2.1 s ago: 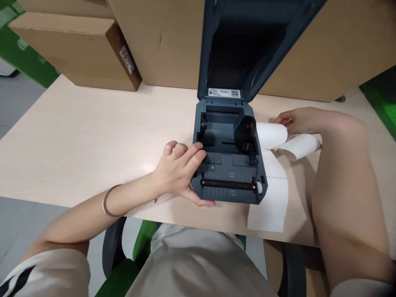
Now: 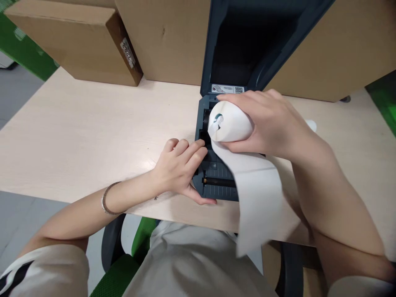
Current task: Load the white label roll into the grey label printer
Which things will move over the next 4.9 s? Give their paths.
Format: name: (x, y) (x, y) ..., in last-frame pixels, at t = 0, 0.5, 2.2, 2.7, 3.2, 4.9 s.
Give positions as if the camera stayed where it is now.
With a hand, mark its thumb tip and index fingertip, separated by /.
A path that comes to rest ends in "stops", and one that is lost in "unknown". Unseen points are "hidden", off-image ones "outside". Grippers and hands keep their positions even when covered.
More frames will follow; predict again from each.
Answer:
wide white label roll: (230, 123) (222, 126) (229, 128) stops
grey label printer with hinged lid: (251, 43) (251, 43) (251, 43) (262, 40) (246, 138) (238, 140)
left hand: (214, 209)/(207, 153) (214, 209)/(209, 153) (213, 187)/(216, 193) (207, 199)/(212, 213) (200, 199)/(206, 175) (206, 205)/(217, 171)
right hand: (227, 137)/(215, 100) (217, 136)/(211, 110) unknown

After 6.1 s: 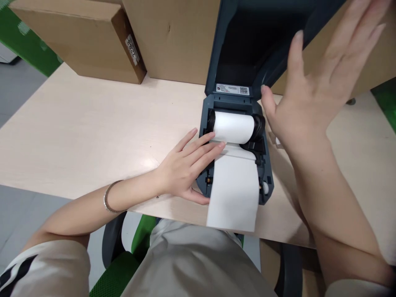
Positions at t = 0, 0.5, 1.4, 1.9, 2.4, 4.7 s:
wide white label roll: (234, 128) (231, 127) (231, 121) (258, 119) (283, 116) hidden
small white paper roll: (278, 142) (278, 142) (278, 142) (278, 142) (278, 142) (278, 115)
left hand: (215, 206)/(228, 144) (215, 205)/(228, 146) (215, 207)/(225, 142) (215, 204)/(220, 140) (219, 210)/(223, 138) (220, 210)/(221, 145)
right hand: (256, 89)/(297, 32) (230, 124)/(222, 114) (225, 136)/(220, 105) unknown

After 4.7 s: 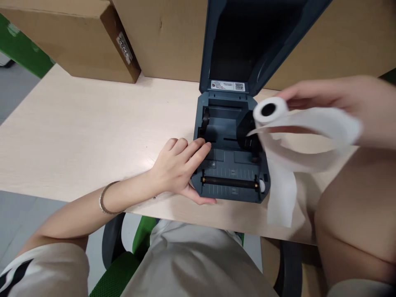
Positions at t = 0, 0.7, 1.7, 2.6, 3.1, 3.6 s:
small white paper roll: (272, 111) (223, 137) (219, 134) (220, 133) (222, 134) (224, 134)
left hand: (215, 210)/(215, 144) (213, 203)/(213, 144) (214, 211)/(213, 148) (212, 204)/(216, 143) (212, 208)/(221, 146) (211, 208)/(221, 151)
right hand: (268, 123)/(254, 115) (234, 135)/(221, 141) (223, 172)/(225, 162) (249, 218)/(214, 191) unknown

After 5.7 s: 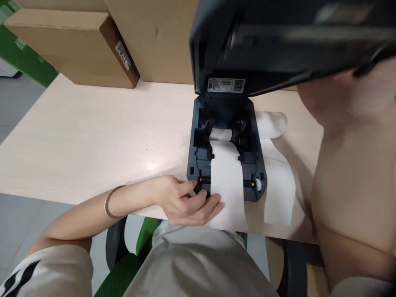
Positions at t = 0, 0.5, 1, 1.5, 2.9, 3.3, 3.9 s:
grey label printer with hinged lid: (272, 43) (244, 136) (235, 142) (235, 142) (261, 20) (243, 36) (243, 36)
right hand: (269, 81)/(248, 82) (258, 138)/(237, 80) (240, 153)/(230, 101) (241, 163)/(239, 115) (278, 86)/outside (264, 83)/(272, 49) (216, 137)/(214, 126)

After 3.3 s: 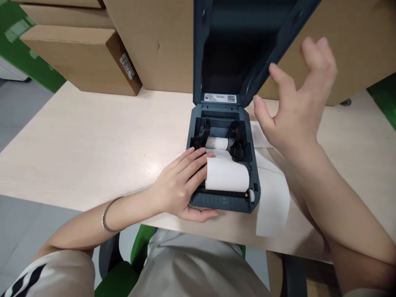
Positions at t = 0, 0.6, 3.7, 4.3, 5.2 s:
wide white label roll: (260, 134) (260, 134) (259, 133) (280, 129) (226, 124)
left hand: (217, 216)/(218, 165) (197, 180)/(207, 148) (211, 215)/(219, 157) (211, 216)/(215, 159) (207, 215)/(200, 173)
right hand: (257, 97)/(265, 66) (212, 146)/(211, 135) (262, 143)/(259, 133) (259, 158)/(255, 120) (230, 140)/(219, 114)

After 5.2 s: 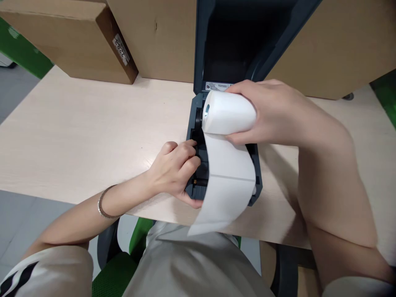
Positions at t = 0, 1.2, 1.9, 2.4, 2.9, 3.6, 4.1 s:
wide white label roll: (229, 114) (222, 128) (222, 128) (222, 128) (222, 128) (222, 128) hidden
grey label printer with hinged lid: (243, 41) (243, 41) (243, 41) (243, 41) (243, 41) (268, 39) (236, 137)
left hand: (207, 207)/(201, 165) (201, 202)/(203, 163) (209, 198)/(203, 163) (207, 192)/(213, 184) (205, 198)/(203, 205) (204, 201)/(204, 206) (191, 195)/(202, 191)
right hand: (232, 132)/(222, 103) (187, 194)/(204, 150) (184, 229)/(201, 169) unknown

